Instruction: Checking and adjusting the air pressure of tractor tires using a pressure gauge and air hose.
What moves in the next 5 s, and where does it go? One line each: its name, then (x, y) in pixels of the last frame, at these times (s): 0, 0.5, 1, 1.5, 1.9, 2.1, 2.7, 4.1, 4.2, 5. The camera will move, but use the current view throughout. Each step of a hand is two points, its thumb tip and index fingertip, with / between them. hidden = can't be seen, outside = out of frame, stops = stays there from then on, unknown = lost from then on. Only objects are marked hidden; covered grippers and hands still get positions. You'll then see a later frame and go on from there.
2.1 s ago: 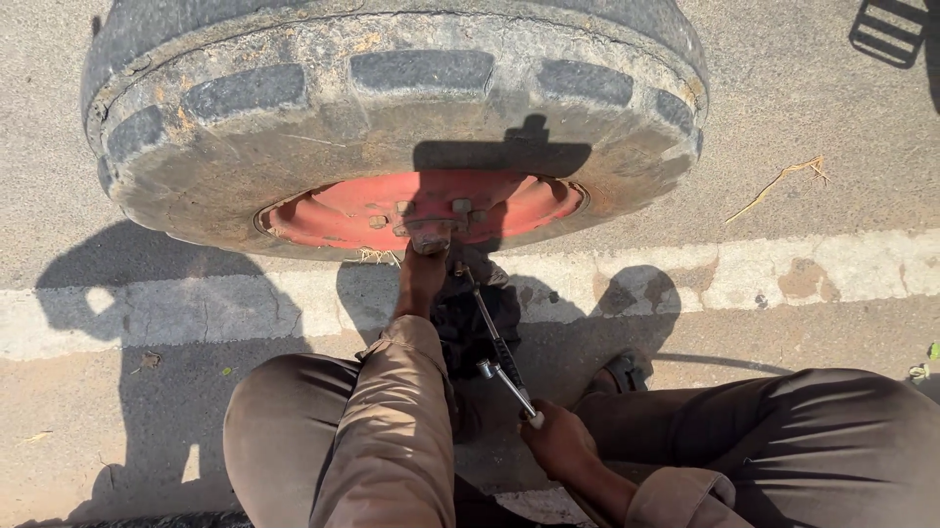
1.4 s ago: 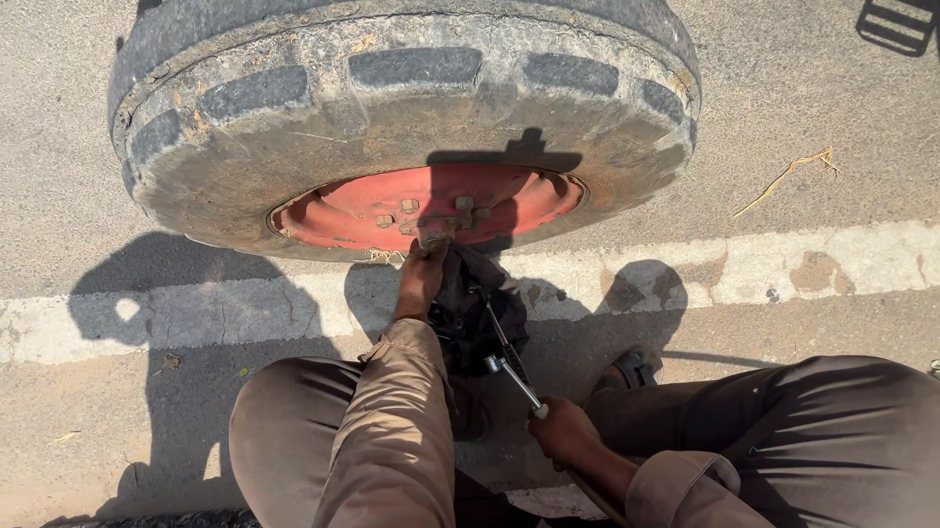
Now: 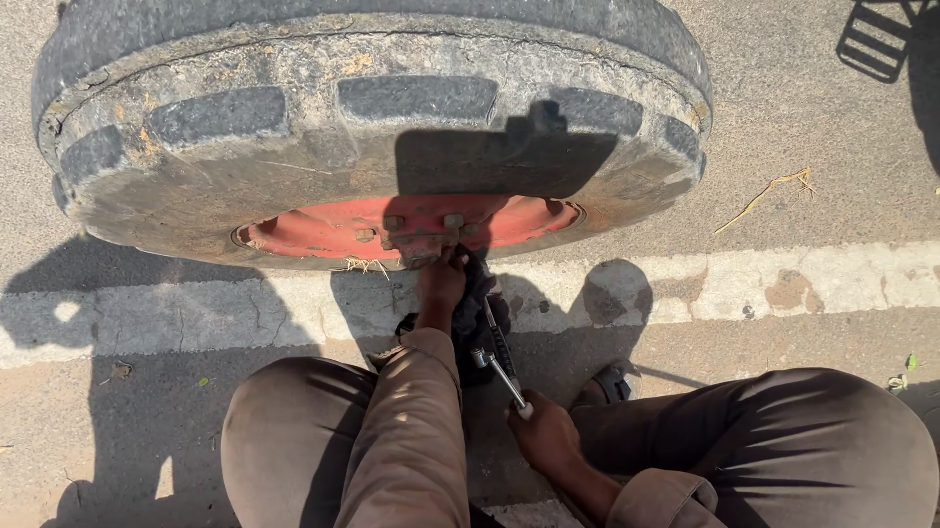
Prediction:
dial tire pressure gauge with metal stem: (523, 408) (506, 407) (496, 414) (488, 412) (497, 413) (495, 413) (494, 411) (500, 406) stops
air hose with metal inflator chuck: (510, 370) (499, 371) (490, 376) (484, 377) (492, 379) (493, 378) (490, 380) (498, 379) stops
left hand: (463, 256)/(453, 240) (461, 251)/(453, 234) (453, 249)/(448, 240) (450, 261)/(446, 244) (455, 256)/(447, 241) (467, 259)/(450, 243) (466, 263)/(461, 249) (467, 266)/(456, 256) (468, 270)/(458, 257) (479, 271)/(473, 256)
right hand: (508, 412)/(517, 412) (494, 408)/(506, 411) (487, 414)/(498, 416) (476, 416)/(489, 414) (488, 414)/(500, 414) (487, 411)/(499, 411) (485, 412)/(497, 413) (493, 408)/(505, 410) (493, 407)/(504, 409) (485, 405)/(497, 407)

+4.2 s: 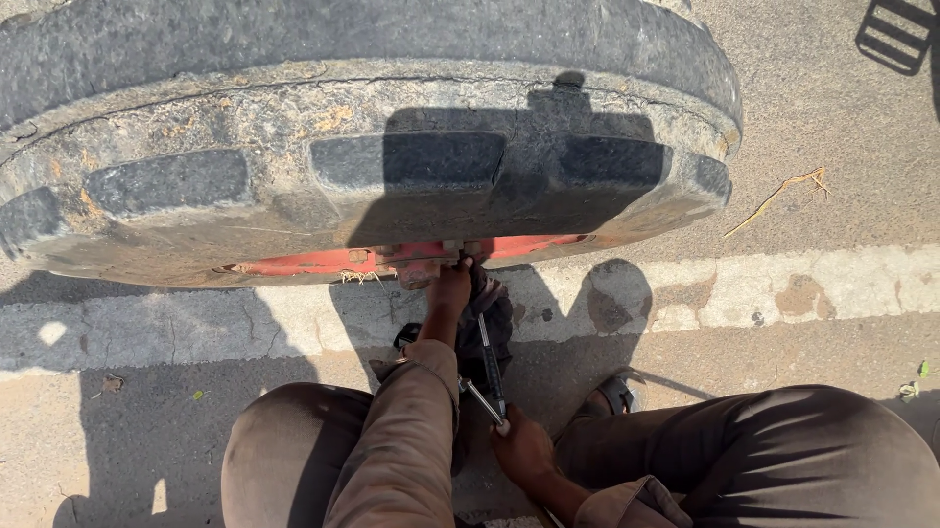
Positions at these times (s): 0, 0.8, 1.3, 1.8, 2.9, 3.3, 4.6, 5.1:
dial tire pressure gauge with metal stem: (501, 425) (497, 423) (496, 422) (509, 410) (498, 415) (499, 414) (487, 411) (490, 409)
air hose with metal inflator chuck: (498, 390) (499, 388) (497, 386) (496, 382) (490, 389) (490, 388) (481, 381) (479, 380)
left hand: (467, 273)/(457, 258) (479, 273)/(472, 256) (478, 272)/(472, 266) (478, 250)/(476, 256) (473, 260)/(465, 261) (475, 269)/(464, 258) (461, 246)/(456, 237) (465, 252)/(459, 242)
right hand: (493, 426)/(504, 427) (485, 426)/(497, 427) (476, 420)/(486, 426) (478, 404)/(481, 427) (472, 411)/(480, 425) (471, 408)/(480, 425) (465, 406)/(475, 414) (464, 408)/(476, 416)

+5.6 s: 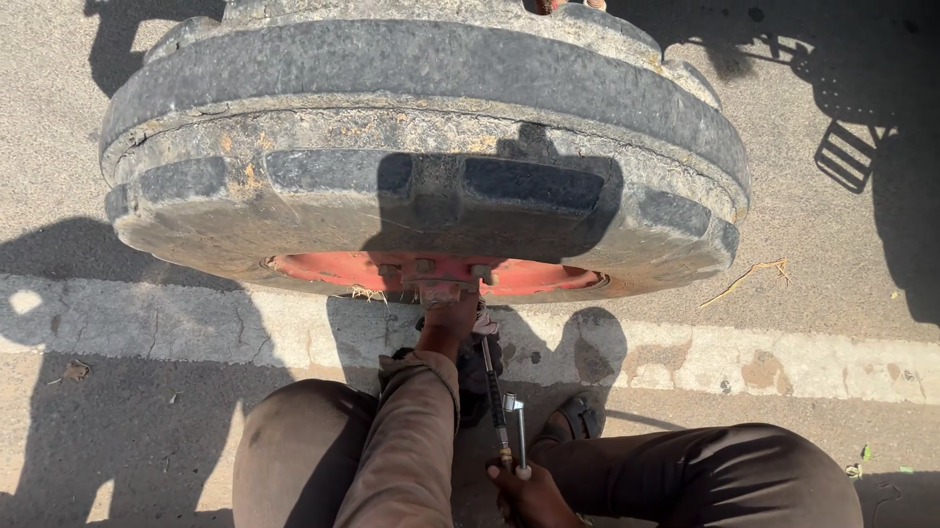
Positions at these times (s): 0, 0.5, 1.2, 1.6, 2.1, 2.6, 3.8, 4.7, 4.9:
dial tire pressure gauge with metal stem: (523, 468) (526, 470) (542, 461) (539, 462) (533, 452) (532, 454) (527, 455) (511, 450) (508, 450)
air hose with metal inflator chuck: (501, 427) (503, 415) (510, 399) (506, 401) (503, 405) (503, 410) (498, 392) stops
right hand: (491, 468)/(496, 477) (503, 470)/(505, 472) (517, 465)/(527, 468) (515, 465)/(523, 465) (506, 450)/(515, 467) (501, 455)/(510, 469) (504, 453)/(516, 469) (494, 453)/(504, 457) (493, 452)/(502, 452)

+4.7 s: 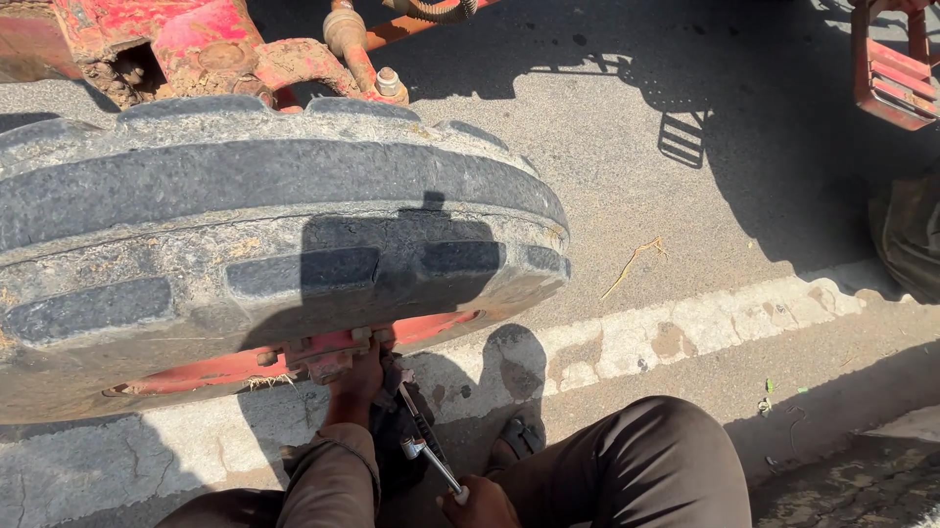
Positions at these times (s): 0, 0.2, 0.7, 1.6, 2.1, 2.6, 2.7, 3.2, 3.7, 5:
dial tire pressure gauge with metal stem: (460, 493) (459, 493) (458, 489) (443, 491) (438, 497) (489, 491) (480, 473) (466, 457) (468, 440) (484, 440)
air hose with metal inflator chuck: (430, 440) (434, 444) (429, 442) (425, 447) (420, 457) (435, 489) (435, 479) (438, 490) (438, 495) (448, 487)
left hand: (378, 346)/(372, 332) (380, 338)/(371, 323) (375, 343)/(376, 337) (379, 370)/(388, 386) (403, 407)/(429, 439) (404, 415)/(429, 438) (406, 410)/(433, 442) (413, 413)/(435, 440) (409, 417)/(434, 445) (413, 412)/(438, 435)
right hand: (443, 502)/(455, 502) (443, 501)/(454, 497) (441, 499)/(452, 498) (426, 499)/(439, 504) (428, 505)/(435, 511) (456, 470)/(451, 475) (456, 475)/(450, 473) (445, 442)/(458, 440) (447, 427)/(458, 420) (472, 435)/(480, 424)

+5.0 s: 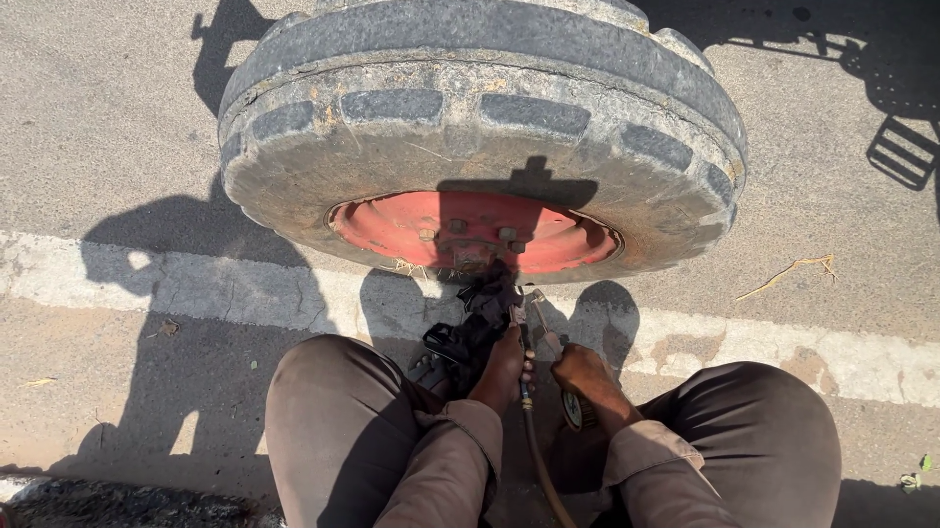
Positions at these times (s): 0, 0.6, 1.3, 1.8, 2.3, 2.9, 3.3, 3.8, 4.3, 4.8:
dial tire pressure gauge with metal stem: (566, 375) (563, 371) (563, 370) (561, 369) (559, 371) (560, 372) (556, 369) (547, 361) (515, 348) (498, 337)
air hose with metal inflator chuck: (526, 396) (530, 392) (535, 387) (523, 390) (523, 394) (521, 396) (516, 396) (506, 393) (479, 392) (467, 394)
left hand: (512, 324)/(528, 351) (515, 321)/(531, 346) (516, 320)/(532, 343) (512, 321)/(525, 346) (513, 323)/(527, 350) (511, 325)/(525, 350) (510, 327)/(522, 353) (500, 327)/(514, 355) (462, 324)/(481, 352) (455, 324)/(470, 350)
right hand: (556, 366)/(565, 362) (547, 349)/(563, 350) (547, 349)/(564, 352) (544, 348)/(560, 350) (543, 352)/(559, 353) (544, 353)/(559, 351) (542, 346)/(557, 350) (541, 349)/(540, 341) (508, 318)/(506, 339) (497, 307)/(489, 322)

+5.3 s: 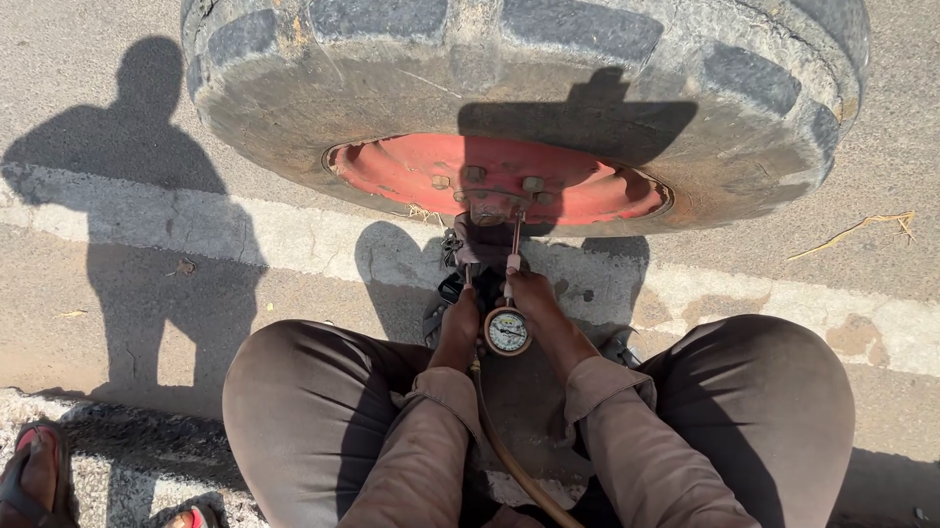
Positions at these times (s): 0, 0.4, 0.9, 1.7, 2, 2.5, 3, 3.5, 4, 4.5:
dial tire pressure gauge with metal stem: (510, 301) (508, 294) (561, 327) (582, 346) (582, 348) (580, 346) (574, 344) (573, 367) (578, 351) (577, 350)
air hose with metal inflator chuck: (476, 359) (475, 357) (491, 364) (508, 366) stops
left hand: (467, 283)/(483, 312) (468, 284)/(488, 309) (494, 287)/(503, 323) (515, 287)/(523, 328) stops
right hand: (509, 267)/(503, 278) (511, 261)/(502, 274) (547, 309)/(552, 305) (570, 315)/(573, 335) (571, 313)/(578, 343) (570, 311)/(577, 340) (565, 328)/(564, 324) (554, 345)/(570, 346) (559, 328)/(576, 341) (558, 328)/(578, 331)

